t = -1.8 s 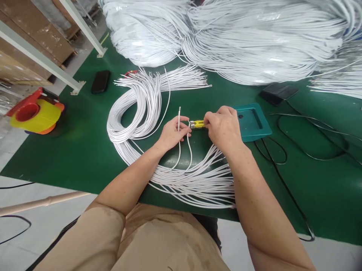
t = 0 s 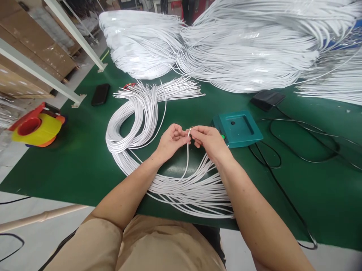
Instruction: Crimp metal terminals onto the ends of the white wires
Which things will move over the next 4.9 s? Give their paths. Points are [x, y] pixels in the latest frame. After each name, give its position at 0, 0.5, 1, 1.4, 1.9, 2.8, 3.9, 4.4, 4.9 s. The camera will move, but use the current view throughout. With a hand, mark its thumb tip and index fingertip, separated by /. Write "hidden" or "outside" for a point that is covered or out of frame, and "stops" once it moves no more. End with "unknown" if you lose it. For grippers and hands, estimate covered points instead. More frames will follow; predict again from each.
single white wire: [187, 164] [190, 165] [189, 165] [188, 164] [186, 164] [186, 163] [185, 166] [183, 188] hidden
left hand: [192, 138]/[180, 133] [196, 142]/[183, 136] [192, 141]/[189, 121] [191, 139]/[190, 125] [189, 138]/[187, 129] [185, 137]/[185, 129] [187, 139]/[186, 134] [196, 149]/[191, 151] [151, 114]/[146, 106]
right hand: [188, 131]/[190, 137] [188, 126]/[194, 138] [190, 125]/[191, 136] [188, 129]/[188, 134] [196, 129]/[194, 130] [202, 132]/[198, 129] [260, 143]/[255, 138] [262, 178]/[253, 174] [260, 178]/[251, 174]

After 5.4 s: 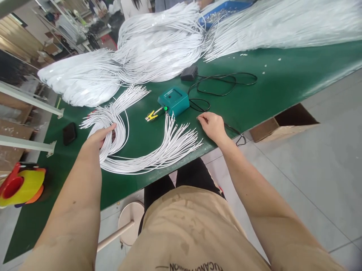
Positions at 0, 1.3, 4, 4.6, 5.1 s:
large bundle of white wires: [106, 151] [97, 155] hidden outside [73, 151]
teal machine with yellow clamp: [174, 100] [172, 101] [198, 93] stops
left hand: [119, 122]/[117, 130] [93, 150]/[93, 152] unknown
right hand: [201, 117]/[197, 120] [179, 110]/[171, 94] [31, 252]/outside [119, 158]/[111, 149] [137, 113]/[133, 116]

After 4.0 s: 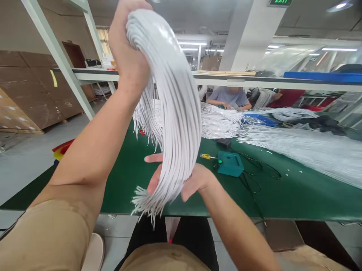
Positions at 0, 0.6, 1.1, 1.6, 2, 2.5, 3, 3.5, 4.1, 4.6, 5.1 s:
large bundle of white wires: [148, 34] [120, 85] [132, 149] [122, 162] [122, 158] [125, 154] [126, 162] [116, 165] [113, 164] [118, 162] [120, 164]
teal machine with yellow clamp: [230, 163] [230, 163] [230, 163] [230, 163] [230, 163] [230, 163] [230, 163] [228, 164] [210, 175] [215, 172] [215, 172]
right hand: [186, 203]/[146, 158] [175, 177]/[168, 167] [183, 151]/[178, 151] [182, 161]/[173, 149] [156, 181]/[157, 169] [158, 180]/[159, 170] [182, 155]/[184, 147] [219, 169]/[214, 152] [208, 186]/[195, 169] [189, 194]/[178, 176] [150, 183]/[148, 168]

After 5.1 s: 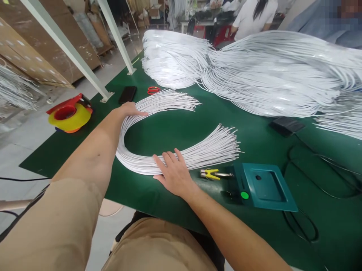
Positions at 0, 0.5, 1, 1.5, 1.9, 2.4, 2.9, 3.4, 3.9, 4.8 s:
large bundle of white wires: [121, 143] [136, 134] [152, 121] [147, 125] [135, 118] [132, 124] [140, 122] stops
teal machine with yellow clamp: [264, 187] [264, 187] [264, 187] [264, 187] [264, 187] [259, 183] [255, 167] [269, 169] [264, 163] [264, 163]
small bunch of white wires: hidden hidden hidden hidden hidden hidden [176, 122] [224, 164] [182, 174] [178, 170]
left hand: [148, 115]/[135, 106] [179, 123]/[175, 106] [196, 106]/[193, 90] [157, 165]/[161, 145] [159, 142]/[153, 132] [180, 146]/[180, 129] [178, 126]/[170, 129] [287, 170]/[251, 163] [215, 158]/[209, 155] [207, 153]/[199, 148]
right hand: [155, 176]/[154, 155] [156, 175]/[156, 157] [170, 159]/[165, 150] [166, 165]/[164, 153] [211, 189]/[211, 159] [258, 198]/[247, 156] [255, 183]/[245, 146] [238, 178]/[234, 146] [210, 144]/[212, 151] [207, 145]/[207, 150]

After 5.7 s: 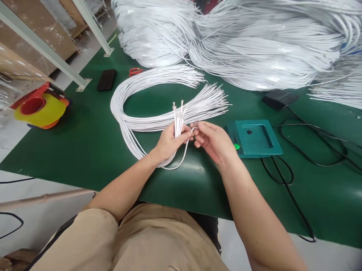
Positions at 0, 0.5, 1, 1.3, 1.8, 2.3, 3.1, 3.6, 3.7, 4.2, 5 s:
small bunch of white wires: [164, 157] [164, 160] [168, 158] [169, 158] [170, 158] [167, 157] [170, 159] stops
single white wire: [178, 166] [178, 168] [181, 167] [182, 167] [184, 168] [176, 168] [194, 186] stops
left hand: [194, 133]/[188, 132] [193, 134]/[194, 123] [196, 139]/[195, 128] [196, 141]/[196, 130] [197, 143]/[197, 133] [192, 133]/[188, 124] [197, 137]/[189, 135] [199, 141]/[190, 137] [199, 142]/[190, 138] [196, 138]/[193, 125] [199, 142]/[196, 131]
right hand: [196, 121]/[193, 127] [195, 128]/[192, 135] [212, 136]/[209, 136] [212, 134]/[209, 137] [225, 127]/[227, 118] [176, 160]/[181, 162] [196, 129]/[196, 133] [201, 123]/[197, 134] [199, 124]/[198, 137] [199, 125]/[196, 131] [215, 136]/[212, 137]

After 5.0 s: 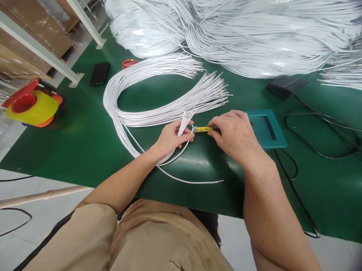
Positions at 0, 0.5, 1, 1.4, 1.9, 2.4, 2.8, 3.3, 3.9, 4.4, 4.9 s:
single white wire: [178, 156] [178, 155] [176, 155] [168, 164] [180, 182] stops
single white wire: hidden hidden hidden hidden [178, 144] [175, 154] [177, 154] [175, 153] [177, 156] stops
left hand: [195, 136]/[192, 124] [193, 137]/[192, 126] [191, 135]/[189, 122] [186, 122]/[187, 121] [192, 135]/[189, 132] [191, 128]/[180, 128] [193, 131]/[182, 131] [189, 127]/[186, 122] [191, 129]/[190, 120] [192, 132]/[191, 123] [193, 133]/[193, 125]
right hand: [213, 129]/[210, 130] [213, 126]/[209, 130] [225, 117]/[225, 109] [170, 162]/[175, 163] [196, 117]/[199, 124] [191, 119]/[190, 125] [191, 117]/[190, 127] [190, 120]/[188, 122] [203, 124]/[202, 124] [214, 125]/[209, 131] [213, 123]/[212, 123]

